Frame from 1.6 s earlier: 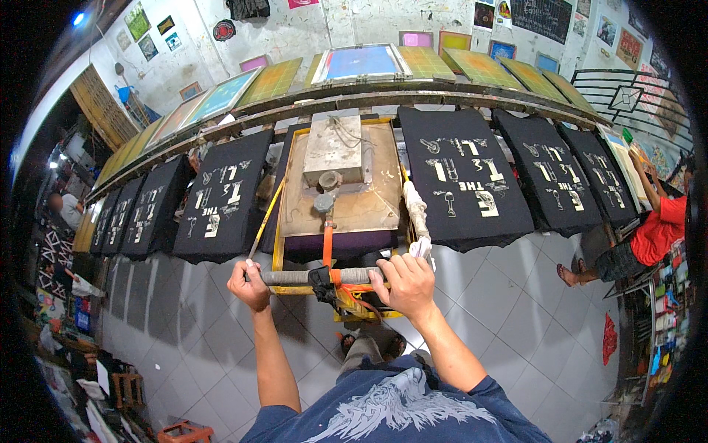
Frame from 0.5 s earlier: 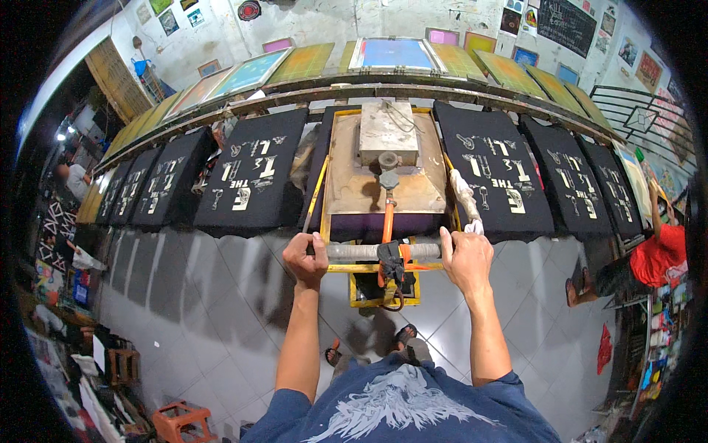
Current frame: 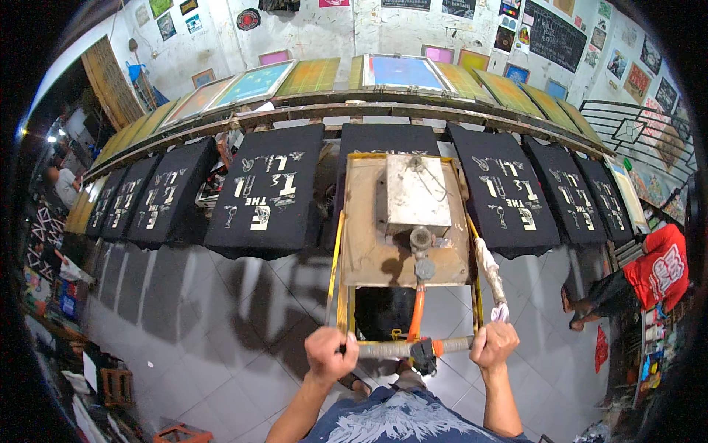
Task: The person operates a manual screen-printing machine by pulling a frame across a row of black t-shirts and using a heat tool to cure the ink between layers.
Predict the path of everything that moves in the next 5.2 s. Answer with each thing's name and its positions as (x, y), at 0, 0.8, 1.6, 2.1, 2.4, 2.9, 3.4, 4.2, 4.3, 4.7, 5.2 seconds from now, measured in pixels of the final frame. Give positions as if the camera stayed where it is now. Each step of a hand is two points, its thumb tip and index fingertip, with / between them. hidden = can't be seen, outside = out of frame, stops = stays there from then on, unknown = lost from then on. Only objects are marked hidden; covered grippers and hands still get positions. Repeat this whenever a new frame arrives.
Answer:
yellow-framed gas heat curing unit: (407, 230) (355, 215) (366, 204) (363, 202) (361, 202) (364, 202) (373, 200) (376, 199) (375, 200) (371, 198) (368, 199)
left hand: (352, 334)/(342, 347) (264, 279)/(262, 295) (292, 283)/(289, 295) (283, 268)/(285, 279) (285, 267)/(286, 279) (278, 269)/(282, 281) (274, 273)/(277, 283) stops
right hand: (481, 327)/(485, 339) (395, 308)/(406, 320) (430, 284)/(437, 295) (421, 281)/(427, 291) (422, 279)/(428, 290) (417, 282)/(424, 293) (411, 283)/(421, 298) stops

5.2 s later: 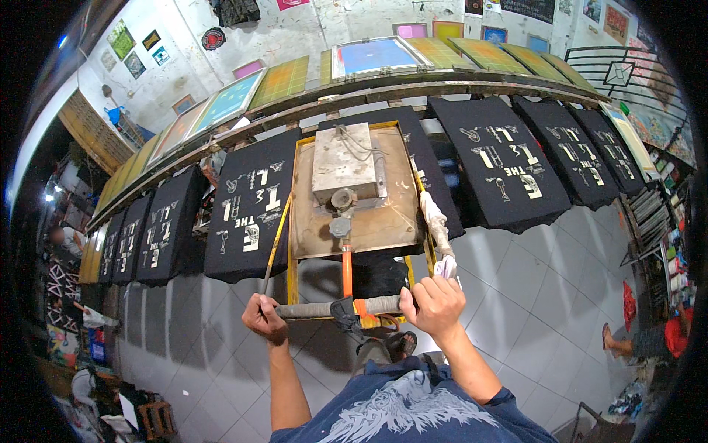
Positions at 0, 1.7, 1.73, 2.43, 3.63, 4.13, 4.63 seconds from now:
yellow-framed gas heat curing unit: (350, 200) (351, 201) (351, 200) (344, 205) (405, 224) (406, 222) (380, 216)
left hand: (261, 296)/(271, 306) (262, 296)/(271, 307) (262, 296)/(271, 307) (270, 293)/(277, 304) (378, 321)/(368, 329) (367, 321)/(360, 330) (311, 277)/(308, 282)

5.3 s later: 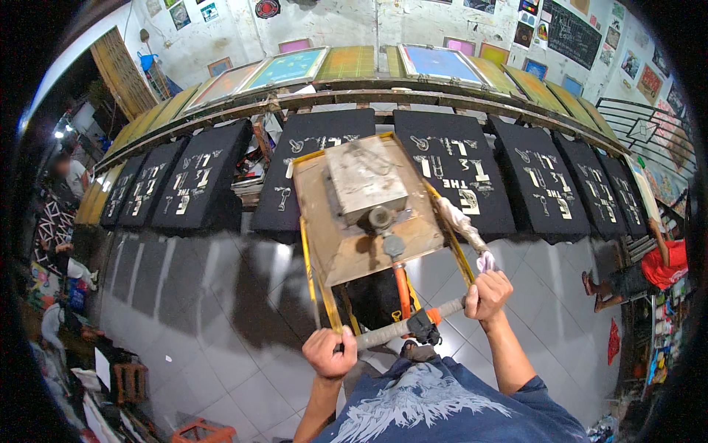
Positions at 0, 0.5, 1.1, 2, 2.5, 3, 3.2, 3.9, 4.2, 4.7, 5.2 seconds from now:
yellow-framed gas heat curing unit: (372, 217) (327, 160) (325, 141) (322, 140) (319, 139) (323, 142) (328, 140) (319, 142) stops
left hand: (347, 328)/(342, 345) (266, 245)/(269, 256) (263, 205)/(263, 216) (254, 211)/(253, 221) (280, 202)/(269, 212) stops
right hand: (472, 287)/(481, 294) (389, 223)/(400, 233) (379, 202)/(384, 210) (366, 210)/(372, 219) (371, 207)/(374, 216) (368, 202)/(372, 211) (369, 203)/(373, 210) (372, 202)/(376, 212) stops

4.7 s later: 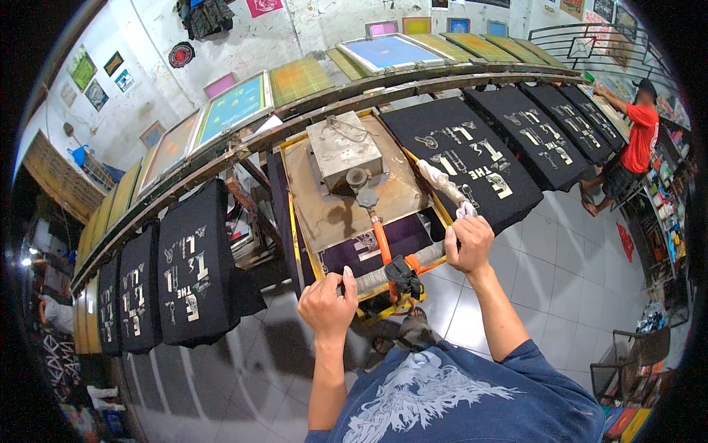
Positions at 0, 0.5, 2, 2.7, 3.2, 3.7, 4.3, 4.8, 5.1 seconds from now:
left hand: (347, 270)/(340, 285) (346, 269)/(340, 287) (324, 280)/(324, 297) (313, 286)/(314, 306) (308, 292)/(308, 312) stops

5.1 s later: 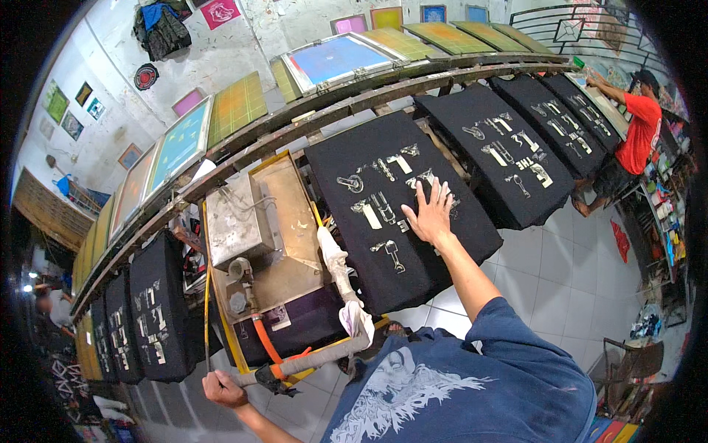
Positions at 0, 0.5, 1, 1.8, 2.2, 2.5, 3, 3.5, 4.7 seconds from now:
yellow-framed gas heat curing unit: (262, 250) (262, 250) (260, 253) (261, 255) (254, 259) (242, 268) (227, 283) (224, 289) (225, 291)
left hand: (215, 370)/(225, 379) (216, 371)/(225, 381) (216, 373)/(225, 383) (216, 371)/(224, 383) (225, 368)/(231, 381) (229, 363)/(234, 377) (237, 361)/(239, 373) (240, 363)/(240, 369) (239, 361)/(239, 367)
right hand: (404, 207)/(421, 182) (397, 186)/(411, 164) (392, 176)/(402, 159) (411, 167)/(389, 160) (312, 356)/(322, 339) (306, 341)/(323, 329) (334, 318)/(348, 326) (345, 310)/(352, 314) (343, 313)/(356, 320)

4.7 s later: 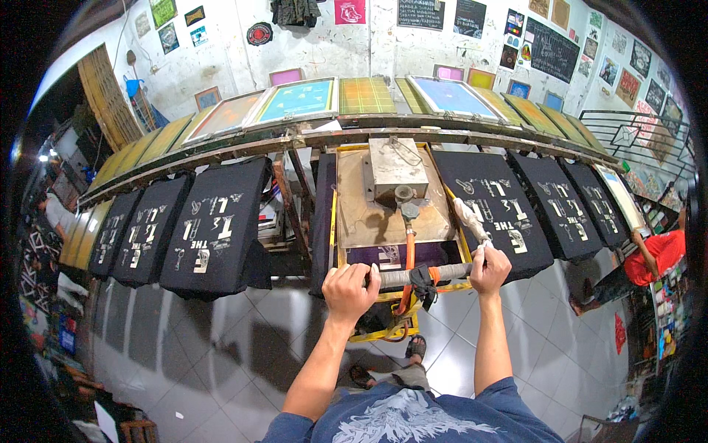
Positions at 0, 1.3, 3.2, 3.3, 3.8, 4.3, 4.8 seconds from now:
yellow-framed gas heat curing unit: (395, 199) (349, 219) (365, 194) (366, 193) (364, 196) (359, 190) (349, 189)
left hand: (374, 267)/(366, 276) (353, 350)/(329, 340) (285, 278)/(288, 289) (288, 276)/(288, 286) (314, 249)/(304, 265) (321, 256)/(316, 273) (329, 254)/(321, 273)
right hand: (479, 249)/(481, 260) (447, 278)/(447, 280) (417, 241)/(424, 242) (413, 242)/(421, 239) (340, 237)/(341, 230) (346, 234)/(349, 232) (358, 220)/(356, 216)

